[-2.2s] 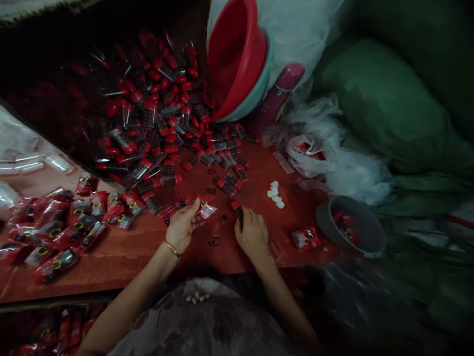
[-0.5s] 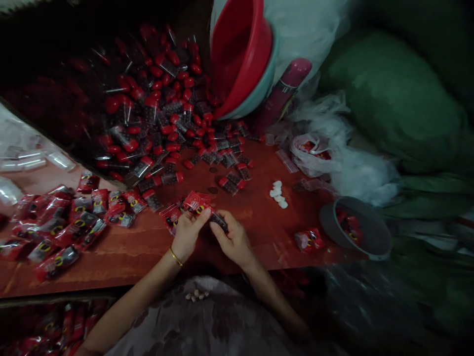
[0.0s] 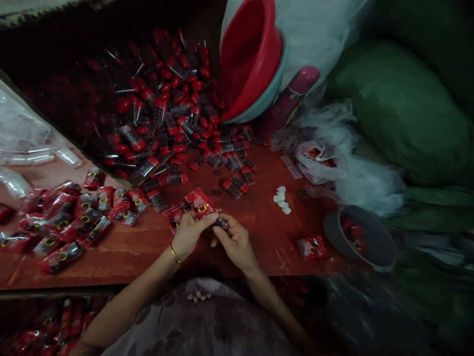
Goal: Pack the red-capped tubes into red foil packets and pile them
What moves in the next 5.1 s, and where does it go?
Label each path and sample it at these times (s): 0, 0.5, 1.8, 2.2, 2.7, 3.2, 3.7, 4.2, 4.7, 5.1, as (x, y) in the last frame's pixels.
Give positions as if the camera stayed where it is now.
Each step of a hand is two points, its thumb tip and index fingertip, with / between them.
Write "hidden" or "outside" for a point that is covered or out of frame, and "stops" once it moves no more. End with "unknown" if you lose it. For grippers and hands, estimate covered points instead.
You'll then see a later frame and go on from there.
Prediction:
red foil packet: (201, 204) (200, 208) (45, 178) stops
red-capped tube: (231, 188) (231, 188) (237, 198) (238, 199) (238, 199) (238, 199) (237, 198) (234, 224) (225, 223) (224, 211)
left hand: (218, 214)/(219, 213) (215, 216)/(218, 221) (205, 207)/(207, 204) (205, 203)/(209, 198) (212, 206)/(210, 211) (211, 206)/(210, 205) (204, 200)/(201, 202) (204, 201)/(201, 203) (215, 210)/(212, 206) (224, 217)/(219, 215)
right hand: (215, 225)/(213, 219) (210, 224)/(212, 226) (220, 214)/(218, 207) (215, 210)/(213, 201) (217, 208)/(214, 215) (215, 209)/(213, 219) (231, 201)/(238, 194) (232, 229)/(233, 213) (224, 230)/(224, 214) (224, 218)/(225, 204)

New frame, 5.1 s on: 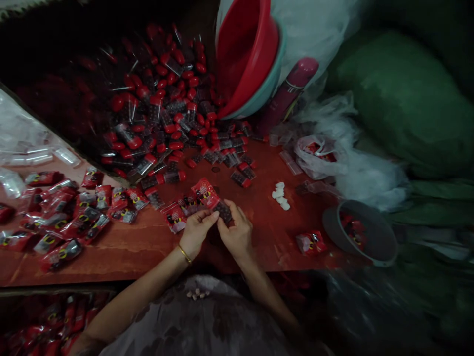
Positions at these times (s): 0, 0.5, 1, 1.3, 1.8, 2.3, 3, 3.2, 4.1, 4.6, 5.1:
red foil packet: (206, 195) (199, 197) (203, 202) (197, 200) (55, 197) (55, 197) hidden hidden hidden hidden hidden
red foil packet: hidden hidden hidden hidden (203, 202) (203, 202) (211, 194) (208, 194) (205, 200) (203, 203) (207, 206)
red-capped tube: (241, 178) (241, 178) (241, 178) (241, 178) (237, 184) (234, 190) (237, 191) (237, 191) (236, 197) (235, 195) (235, 222)
left hand: (220, 214)/(216, 212) (211, 203)/(209, 204) (216, 210)/(215, 213) (207, 208)/(207, 215) (57, 190)/(82, 185) (204, 205)/(207, 198) (203, 195)/(205, 189) (207, 202)/(204, 201) (200, 194)/(199, 197) (200, 198)/(197, 202) (203, 200)/(203, 204)
right hand: (220, 215)/(221, 201) (213, 217)/(217, 202) (220, 216)/(218, 215) (210, 213)/(211, 216) (238, 187)/(232, 176) (221, 208)/(216, 201) (210, 199)/(204, 197) (213, 199)/(208, 205) (233, 210)/(230, 207) (235, 203)/(241, 198) (244, 226)/(240, 221)

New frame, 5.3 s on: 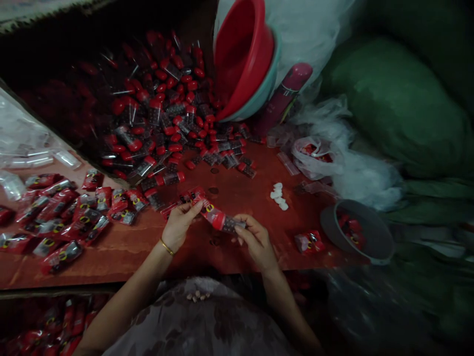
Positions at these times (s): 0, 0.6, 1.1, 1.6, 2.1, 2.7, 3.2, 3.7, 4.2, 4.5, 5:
red foil packet: (210, 212) (201, 200) (198, 197) (197, 197) hidden hidden hidden hidden hidden hidden hidden
red-capped tube: (228, 224) (214, 212) (212, 211) hidden hidden hidden hidden hidden hidden hidden hidden
red foil packet: (200, 198) (200, 198) (200, 198) (200, 198) (200, 198) (200, 198) (202, 197) (207, 192) (205, 197) (201, 197) (208, 205)
red-capped tube: hidden (246, 169) (246, 169) (246, 169) (237, 176) (235, 189) (235, 189) (235, 189) (235, 189) (235, 191) (231, 221)
left hand: (204, 202)/(204, 203) (213, 210)/(211, 209) (211, 204)/(216, 206) (205, 207)/(210, 212) (72, 203)/(86, 193) (199, 200)/(202, 191) (196, 196)/(198, 191) (205, 199)/(203, 200) (202, 193)/(198, 196) (199, 190)/(197, 192) (205, 197)/(203, 198)
right hand: (236, 226)/(232, 222) (220, 220)/(218, 216) (212, 218)/(212, 217) (193, 216)/(209, 215) (238, 181)/(239, 172) (203, 204)/(202, 193) (210, 201)/(209, 193) (214, 197)/(211, 205) (221, 196)/(215, 197) (236, 195)/(240, 190) (234, 226)/(231, 231)

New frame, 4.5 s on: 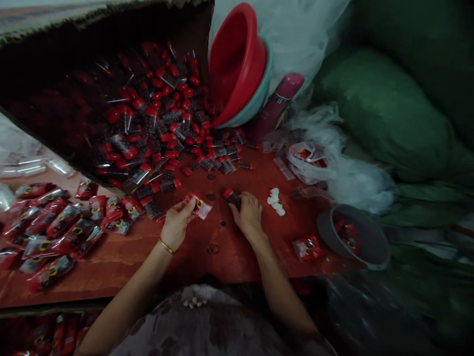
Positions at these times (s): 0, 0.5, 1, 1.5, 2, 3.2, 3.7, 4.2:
red foil packet: (199, 206) (206, 214) (204, 216) (207, 205) (204, 206) (203, 211) (85, 210) hidden
red-capped tube: (233, 198) (229, 231) (222, 232) (220, 223) (218, 221) hidden hidden hidden
left hand: (196, 199)/(194, 201) (202, 206)/(200, 207) (213, 220)/(209, 216) (213, 217)/(206, 216) (209, 212)/(209, 216) (215, 217)/(218, 222) (122, 214)/(119, 214) unknown
right hand: (234, 202)/(238, 197) (232, 236)/(229, 240) (223, 236)/(223, 243) (221, 228)/(217, 228) (221, 228)/(216, 226) (210, 227)/(214, 233) (211, 170)/(217, 159) (214, 177)/(218, 165)

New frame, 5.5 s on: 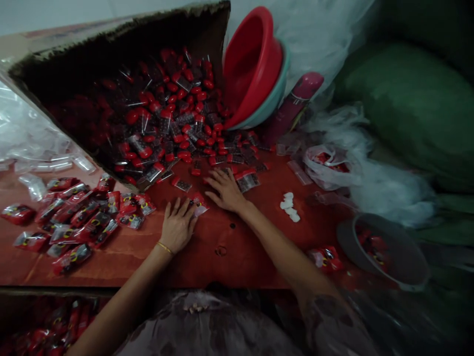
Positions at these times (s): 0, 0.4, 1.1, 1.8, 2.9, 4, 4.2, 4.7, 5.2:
red foil packet: (199, 204) (199, 204) (181, 211) (191, 212) (190, 209) (204, 217) stops
red-capped tube: hidden hidden hidden hidden (227, 197) (224, 214) (222, 210) stops
left hand: (195, 217)/(198, 205) (191, 217)/(189, 207) (180, 211)/(176, 204) (193, 211)/(195, 210) (190, 200)/(190, 207) (204, 211)/(202, 217) (204, 212)/(203, 216) (207, 218)/(203, 221) (204, 215)/(203, 218)
right hand: (205, 193)/(203, 179) (193, 209)/(185, 207) (189, 210)/(182, 205) (196, 214)/(200, 228) (227, 202)/(231, 195) (224, 219)/(225, 212) (225, 219)/(221, 212) (217, 220)/(215, 232) (215, 223)/(210, 224)

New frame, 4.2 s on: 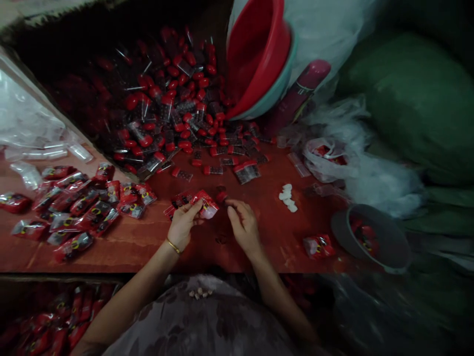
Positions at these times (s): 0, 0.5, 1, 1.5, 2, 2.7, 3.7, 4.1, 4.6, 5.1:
red foil packet: (206, 205) (211, 207) (209, 204) (198, 199) (200, 199) (205, 201) (203, 196) (194, 200) hidden hidden
red-capped tube: (224, 200) (225, 198) (225, 198) (225, 196) (232, 219) (218, 214) (214, 206) hidden hidden hidden
red-capped tube: (241, 173) (241, 173) (241, 173) (241, 173) (241, 173) (241, 173) (241, 173) (241, 173) (236, 174) (224, 197)
left hand: (207, 200)/(205, 205) (210, 207)/(206, 210) (207, 203)/(205, 207) (199, 200)/(197, 202) (199, 198)/(198, 199) (214, 209)/(211, 205) (214, 203)/(216, 212) (205, 202)/(207, 206) (90, 193)/(113, 185) (190, 205)/(194, 200)
right hand: (227, 208)/(223, 202) (219, 209)/(217, 220) (217, 212)/(212, 213) (227, 202)/(224, 197) (225, 224)/(223, 213) (212, 221)/(213, 218) (214, 209)/(213, 211) (205, 211)/(209, 211) (236, 178)/(239, 170) (222, 199)/(224, 190)

